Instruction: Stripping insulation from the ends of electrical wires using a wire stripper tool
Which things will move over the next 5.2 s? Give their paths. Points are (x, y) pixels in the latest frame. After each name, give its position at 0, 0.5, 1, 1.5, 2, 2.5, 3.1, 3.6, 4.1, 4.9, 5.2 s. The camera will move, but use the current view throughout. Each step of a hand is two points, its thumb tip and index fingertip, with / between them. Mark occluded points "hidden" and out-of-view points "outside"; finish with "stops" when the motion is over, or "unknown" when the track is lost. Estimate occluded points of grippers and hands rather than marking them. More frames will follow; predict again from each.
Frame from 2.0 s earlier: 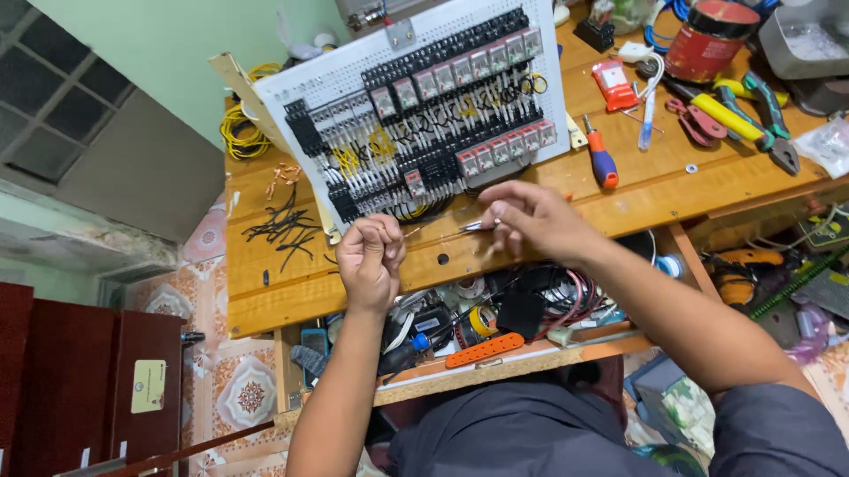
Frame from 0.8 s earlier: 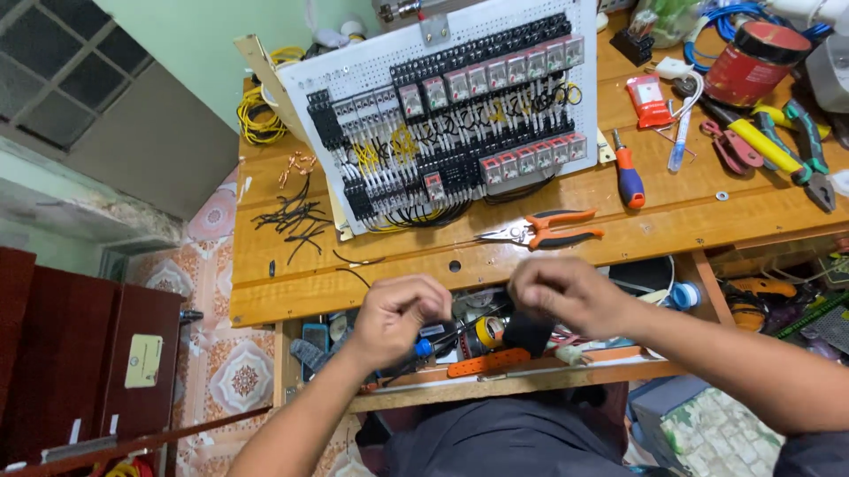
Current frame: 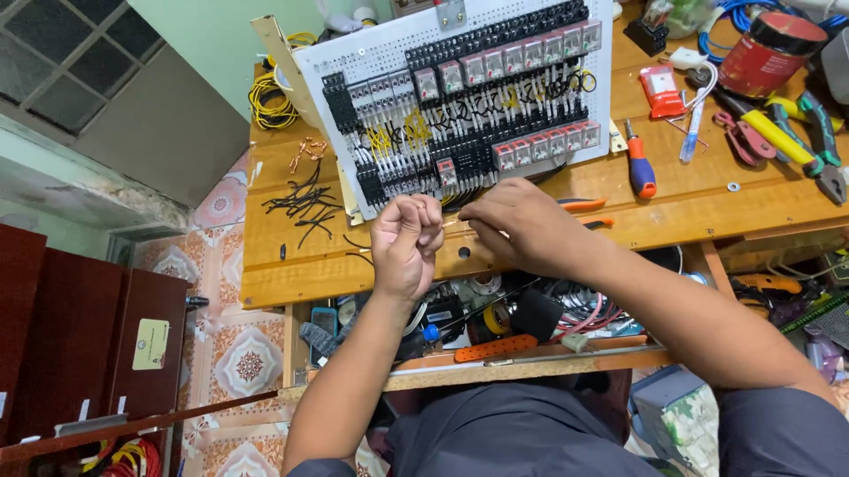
short black wire with bare copper end: (451, 219) (463, 231) (476, 237) (473, 249) hidden hidden hidden hidden (451, 272) (431, 217) (448, 232)
left hand: (405, 198)/(421, 221) (431, 215)/(444, 236) (456, 234)/(463, 260) (464, 254)/(467, 278) (485, 264)/(489, 284) (484, 264)/(485, 286) (464, 266)/(467, 282) (468, 248)/(472, 272) (425, 264)/(432, 290) (392, 206)/(400, 227) (403, 236)/(402, 252)
right hand: (471, 225)/(460, 217) (479, 231)/(477, 233) (485, 242)/(478, 245) (485, 241)/(475, 245) (471, 255)/(481, 249) (476, 256)/(487, 254) (473, 255)/(482, 255) (469, 262)/(477, 259) (470, 266)/(469, 267) (512, 212)/(517, 219) (520, 210)/(535, 218)

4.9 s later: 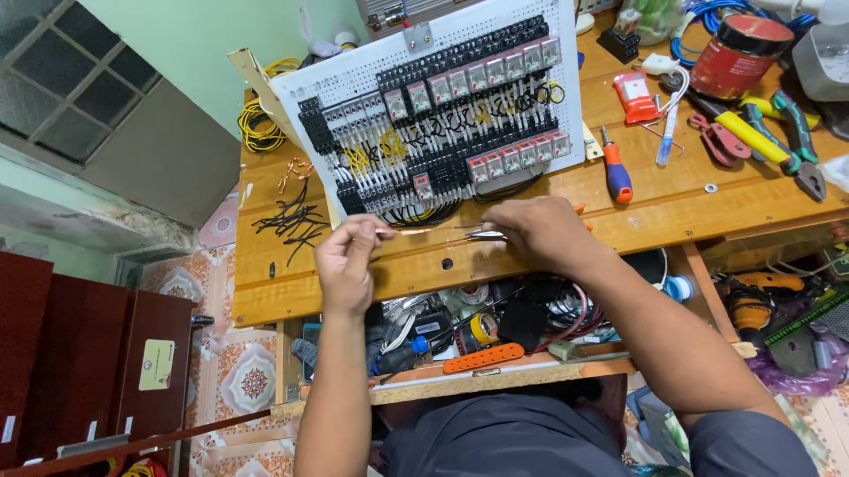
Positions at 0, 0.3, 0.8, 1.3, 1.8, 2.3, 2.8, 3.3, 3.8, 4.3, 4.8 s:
orange-handled wire stripper: (511, 232) (511, 232) (511, 232) (511, 232) (511, 232) (511, 232) (504, 238) (496, 236) (470, 243) (456, 260) (466, 258)
short black wire with bare copper end: (411, 232) (429, 245) (433, 269) (461, 266) (464, 238) (468, 245) (442, 233) (421, 228) (419, 227) (444, 232) (451, 231)
left hand: (371, 223)/(381, 243) (384, 252)/(385, 267) (387, 247)/(398, 243) (454, 308)/(455, 309) (455, 247)/(451, 240) (469, 256)/(463, 280) (447, 242)/(458, 254) (424, 237)/(429, 256) (422, 239)/(429, 257) (445, 256)/(446, 271) (456, 249)/(455, 253)
right hand: (491, 223)/(497, 229) (499, 220)/(514, 228) (466, 278)/(471, 282) (489, 221)/(481, 230) (487, 229)/(486, 237) (478, 231)/(479, 228) (532, 254)/(531, 217) (529, 240)/(519, 208) (492, 254)/(482, 233) (485, 254)/(467, 226) (491, 260)/(476, 229)

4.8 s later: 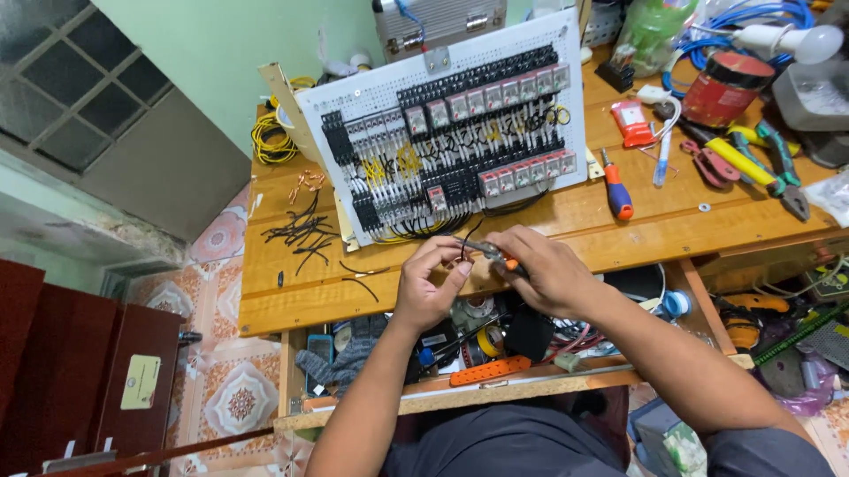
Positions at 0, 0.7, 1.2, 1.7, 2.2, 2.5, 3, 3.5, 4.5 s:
orange-handled wire stripper: (499, 256) (497, 257) (491, 263) (512, 259) (499, 257) (496, 261) (503, 276) (540, 230) (492, 270)
short black wire with bare copper end: (464, 242) (459, 245) (460, 249) (473, 251) (459, 249) (459, 249) (462, 250) (432, 264) (455, 259)
left hand: (469, 259)/(467, 264) (468, 257)/(462, 262) (454, 260)/(450, 285) (423, 239)/(441, 243) (460, 256)/(455, 245) (459, 257)/(462, 255) (462, 260)/(465, 279) (427, 259)/(433, 286) (449, 265)/(468, 284)
right hand: (500, 271)/(486, 242) (503, 275)/(487, 243) (494, 277)/(480, 246) (503, 268)/(497, 240) (509, 276)/(494, 238) (508, 277)/(493, 241) (485, 289)/(468, 261) (521, 241)/(517, 219) (503, 282)/(477, 248)

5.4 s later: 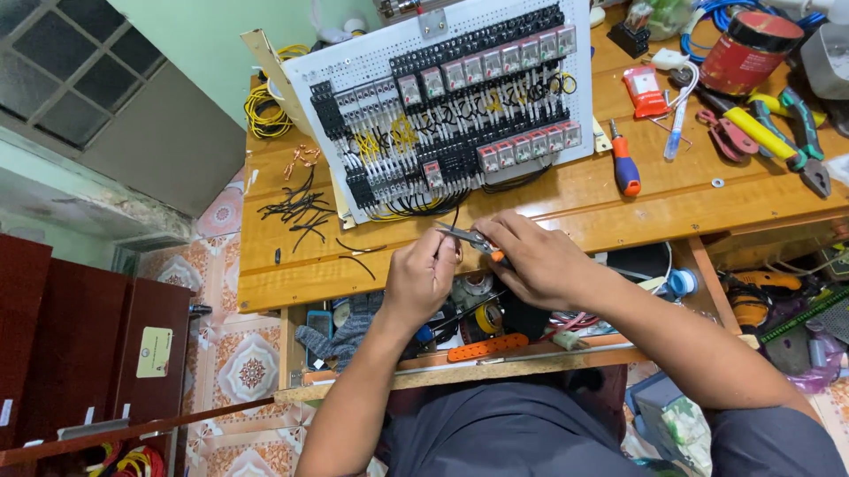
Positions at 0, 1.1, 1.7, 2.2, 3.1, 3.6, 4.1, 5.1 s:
orange-handled wire stripper: (486, 246) (515, 224) (493, 245) (500, 248) (508, 227) stops
short black wire with bare copper end: (455, 225) (421, 237) (449, 234) (465, 232) (426, 212) (449, 224) (454, 229) (477, 233)
left hand: (448, 242)/(453, 257) (417, 236)/(427, 260) (442, 240)/(454, 263) (459, 239)/(465, 261) (425, 222)/(437, 226) (447, 237)/(447, 228) (456, 248)/(448, 247) (475, 240)/(474, 235)
right hand: (496, 268)/(477, 232) (512, 246)/(507, 209) (495, 260)/(463, 225) (496, 259)/(469, 227) (514, 247)/(509, 213) (482, 239)/(471, 199) (465, 237)/(465, 237) (518, 247)/(516, 212)

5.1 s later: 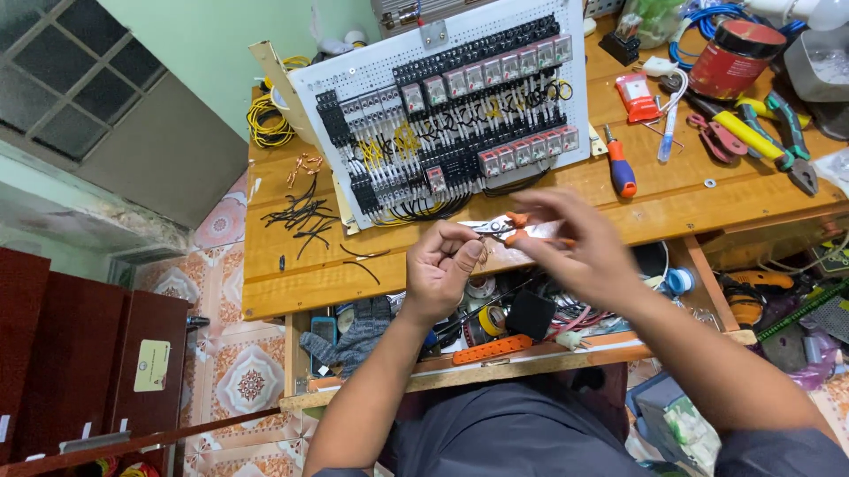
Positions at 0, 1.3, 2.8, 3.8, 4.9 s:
orange-handled wire stripper: (515, 231) (515, 231) (515, 231) (497, 224) (511, 211)
short black wire with bare copper end: (483, 236) (456, 210) (440, 210) (437, 207) (479, 209)
left hand: (481, 243)/(479, 238) (446, 214)/(451, 210) (418, 206)/(426, 206) (421, 196)/(424, 190) (476, 205)/(483, 198)
right hand: (522, 249)/(520, 215) (688, 358)/(694, 360) (493, 247)/(489, 201) (491, 248)/(482, 223) (500, 228)/(493, 195)

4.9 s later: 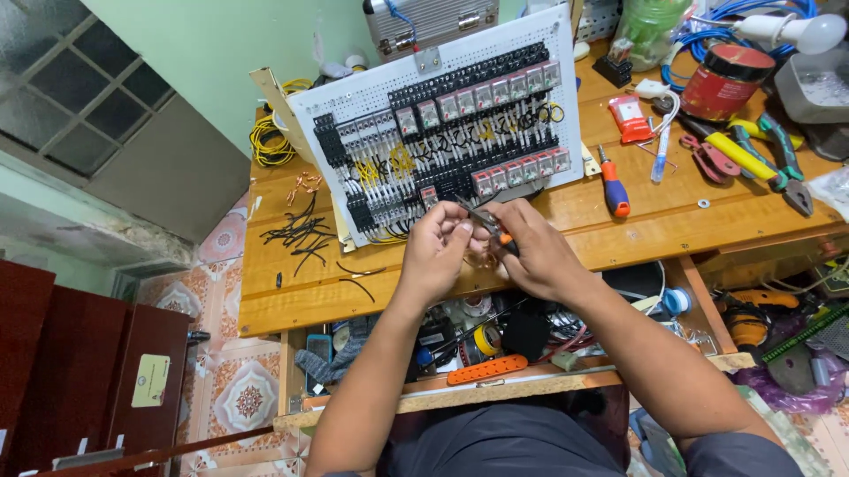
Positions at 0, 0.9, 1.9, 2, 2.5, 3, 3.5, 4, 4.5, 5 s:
orange-handled wire stripper: (497, 232) (493, 246) (514, 251) (511, 247) (526, 242) stops
short black wire with bare copper end: (471, 228) (467, 231) (455, 224) (453, 234) (453, 248) (448, 258) (395, 265) (343, 272) (299, 270) (274, 270)
left hand: (468, 224)/(475, 217) (488, 230)/(457, 255) (451, 237)/(453, 236) (448, 244)/(448, 240) (448, 255)/(449, 256) (444, 255)/(440, 262) (412, 265)/(414, 266) (318, 230)/(330, 232) (270, 254)/(284, 241) (263, 267)/(262, 251)
right hand: (491, 246)/(485, 214) (483, 264)/(467, 234) (508, 279)/(503, 232) (506, 267)/(499, 225) (457, 260)/(469, 256) (452, 264)/(460, 263) (494, 250)/(497, 257) (439, 226)/(426, 232) (327, 246)/(331, 247) (289, 243)/(293, 233)

